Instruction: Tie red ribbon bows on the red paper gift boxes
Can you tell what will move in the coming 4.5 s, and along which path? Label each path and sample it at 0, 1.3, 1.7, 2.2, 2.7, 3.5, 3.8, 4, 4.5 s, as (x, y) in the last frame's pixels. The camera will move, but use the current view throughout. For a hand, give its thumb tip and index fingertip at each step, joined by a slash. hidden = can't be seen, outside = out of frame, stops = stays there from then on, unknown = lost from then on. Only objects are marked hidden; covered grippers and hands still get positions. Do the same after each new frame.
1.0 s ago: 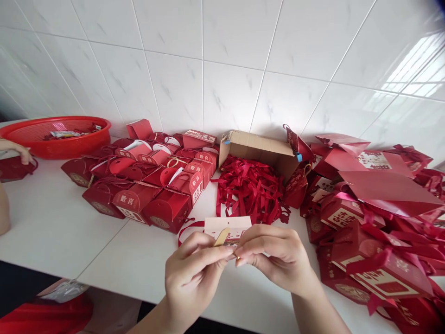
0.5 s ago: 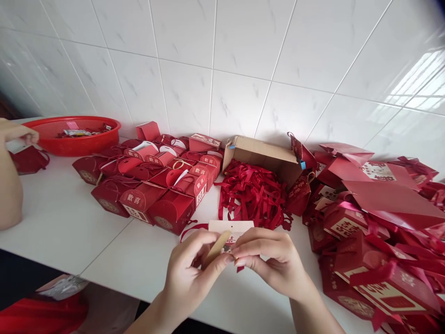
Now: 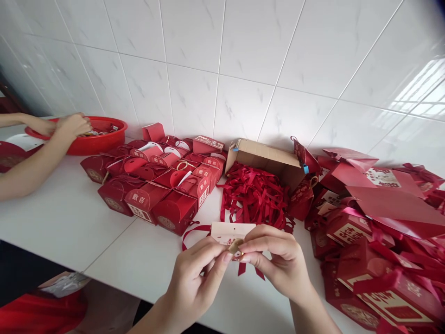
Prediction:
tan handle strap with metal stud: (235, 248) (234, 251) (237, 263) (255, 305) (220, 268) (223, 266) (226, 264) (227, 253) (207, 237)
cream and red illustrated gift box: (232, 236) (232, 236) (232, 236) (232, 242) (235, 249) (236, 263) (236, 258) (240, 258) (246, 256)
left hand: (225, 255)/(232, 263) (223, 259)/(236, 250) (223, 268)/(236, 265) (226, 238)/(214, 210) (226, 229)/(224, 232) (227, 243)/(230, 243) (227, 250)/(231, 252) (237, 255)/(223, 226) (196, 240)/(193, 244)
right hand: (242, 260)/(237, 252) (242, 256)/(236, 252) (244, 269)/(239, 265) (269, 282)/(263, 282) (241, 257)/(240, 251) (241, 251)/(236, 249) (243, 249)/(248, 227) (239, 242)/(251, 236) (243, 240)/(254, 235)

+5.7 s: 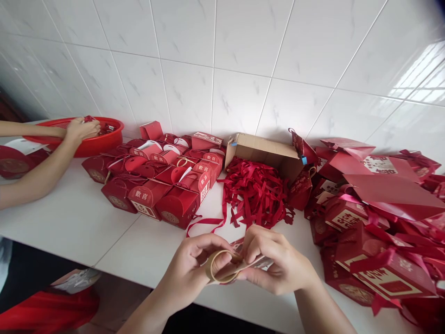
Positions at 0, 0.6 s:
tan handle strap with metal stud: (211, 266) (225, 289)
cream and red illustrated gift box: (245, 260) (240, 242)
left hand: (232, 255)/(233, 258) (219, 267)/(237, 272)
right hand: (241, 280)/(253, 271) (244, 270)/(253, 269)

